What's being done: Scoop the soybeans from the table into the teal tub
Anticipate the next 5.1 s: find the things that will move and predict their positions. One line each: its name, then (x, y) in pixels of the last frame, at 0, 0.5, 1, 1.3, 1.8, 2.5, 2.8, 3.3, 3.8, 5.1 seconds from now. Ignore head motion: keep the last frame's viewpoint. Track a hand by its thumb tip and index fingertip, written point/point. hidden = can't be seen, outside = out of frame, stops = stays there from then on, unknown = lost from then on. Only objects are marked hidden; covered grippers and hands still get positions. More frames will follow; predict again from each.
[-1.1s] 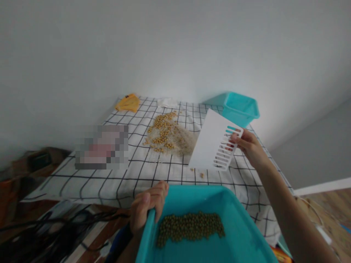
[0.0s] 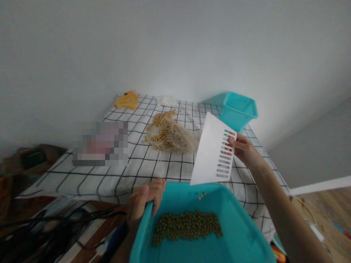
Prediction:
white slotted plastic scraper: (214, 150) (205, 129) (197, 124) (202, 121) (201, 122) (195, 126) (194, 127) (195, 126) (193, 127) (189, 129)
teal plastic tub: (195, 227) (163, 222) (154, 220) (155, 220) (154, 219) (154, 218) (152, 214) (153, 210) (154, 206) (156, 206)
left hand: (147, 185)/(152, 218) (108, 184)/(117, 220) (110, 176)/(114, 210) (110, 177)/(112, 212) (108, 177)/(112, 211) (113, 178)/(116, 214) (110, 179)/(112, 216) (108, 179)/(112, 214) (106, 180)/(110, 214) (106, 176)/(110, 213)
right hand: (227, 140)/(225, 140) (220, 124)/(221, 124) (210, 121)/(210, 122) (215, 120)/(217, 121) (215, 121)/(216, 120) (209, 122)/(210, 123) (207, 123)/(210, 125) (209, 123)/(210, 124) (207, 124)/(209, 125) (204, 124)/(205, 127)

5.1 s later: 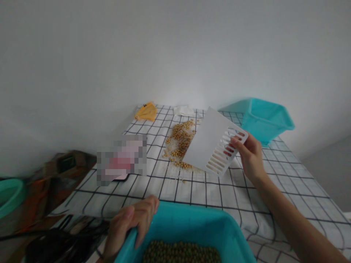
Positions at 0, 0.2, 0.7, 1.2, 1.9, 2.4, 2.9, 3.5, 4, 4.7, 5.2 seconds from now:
white slotted plastic scraper: (214, 143) (215, 142) (213, 143) (210, 148) (207, 156) (207, 156) (206, 158) (201, 171) (203, 171) (204, 174) (208, 156)
teal plastic tub: (184, 242) (184, 242) (184, 243) (184, 243) (183, 245) (184, 245) (183, 245) (184, 246) (184, 247) (188, 252) (188, 253)
left hand: (132, 202)/(135, 246) (132, 203)/(134, 248) (134, 204)/(138, 249) (132, 205)/(134, 248) (132, 204)/(135, 249) (133, 205)/(135, 250) (133, 205)/(135, 250) (133, 203)/(135, 250) (132, 211)/(133, 255) (132, 210)/(134, 257) (132, 206)/(135, 254)
right hand: (231, 139)/(232, 141) (232, 139)/(233, 140) (231, 140)/(232, 141) (228, 141)/(230, 142) (221, 145)/(222, 146) (221, 145)/(221, 146) (219, 147)/(218, 147) (213, 160)/(211, 159) (214, 159)/(213, 158) (218, 164)/(216, 163) (225, 150)/(223, 149)

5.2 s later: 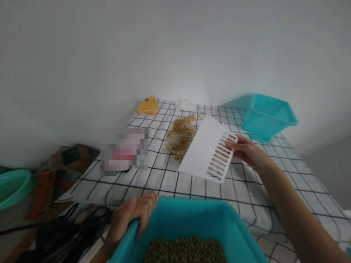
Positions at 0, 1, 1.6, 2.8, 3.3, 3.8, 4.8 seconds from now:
white slotted plastic scraper: (208, 150) (204, 144) (218, 136) (212, 143) (211, 143) (210, 143) (208, 145)
teal plastic tub: (186, 239) (182, 231) (182, 231) (175, 228) (168, 230) (168, 231) (168, 233)
left hand: (134, 194)/(137, 238) (138, 189)/(135, 230) (139, 186)/(134, 231) (128, 191)/(127, 231) (117, 192)/(117, 235) (118, 190)/(117, 234) (118, 192)/(120, 239)
right hand: (225, 144)/(224, 144) (221, 139)/(221, 140) (234, 132)/(237, 133) (228, 137)/(232, 140) (227, 138)/(230, 140) (226, 139)/(229, 139) (224, 140)/(227, 142)

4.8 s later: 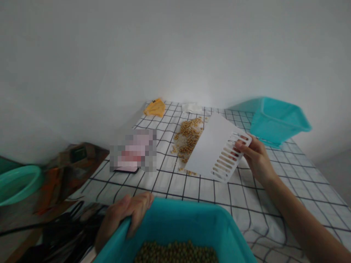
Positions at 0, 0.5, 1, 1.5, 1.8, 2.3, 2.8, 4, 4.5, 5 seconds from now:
white slotted plastic scraper: (217, 149) (216, 149) (215, 150) (214, 151) (214, 152) (214, 153) (213, 153) (211, 159) (206, 165) (208, 166)
left hand: (128, 193)/(129, 242) (129, 193)/(130, 244) (128, 192)/(128, 241) (131, 191)/(127, 239) (129, 191)/(127, 240) (131, 195)/(129, 244) (131, 195)/(129, 239) (135, 191)/(133, 237) (140, 186)/(135, 233) (142, 184)/(135, 229)
right hand: (234, 144)/(237, 146) (234, 144)/(234, 144) (233, 145)/(233, 146) (232, 146)/(233, 148) (232, 147)/(233, 149) (233, 147)/(234, 150) (232, 147)/(233, 148) (227, 151)/(228, 152) (222, 155)/(220, 155) (225, 156)/(223, 155)

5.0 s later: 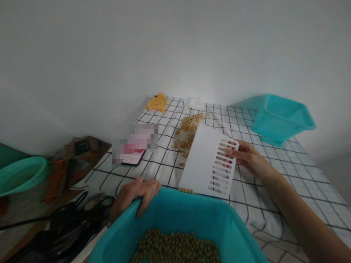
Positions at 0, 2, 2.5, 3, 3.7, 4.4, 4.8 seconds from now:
white slotted plastic scraper: (208, 161) (239, 125) (229, 127) (222, 132) (215, 146) (225, 127) (220, 133)
teal plastic tub: (178, 232) (173, 223) (166, 215) stops
left hand: (143, 176)/(136, 218) (137, 173)/(130, 214) (134, 168)/(127, 204) (134, 170)/(127, 205) (136, 169)/(126, 205) (133, 168)/(127, 206) (133, 171)/(128, 208)
right hand: (226, 152)/(223, 151) (256, 128)/(257, 132) (241, 135)/(244, 140) (235, 139)/(234, 143) (231, 153)/(224, 152) (241, 131)/(241, 133) (234, 132)/(235, 134)

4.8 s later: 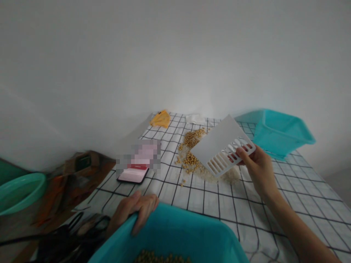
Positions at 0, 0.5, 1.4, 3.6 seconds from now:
white slotted plastic scraper: (223, 148) (223, 146) (233, 144) (194, 143)
teal plastic tub: (172, 243) (171, 243) (170, 244) (177, 229)
right hand: (236, 147)/(237, 149) (236, 149)/(237, 149) (252, 144)/(250, 147) (206, 125)/(202, 132)

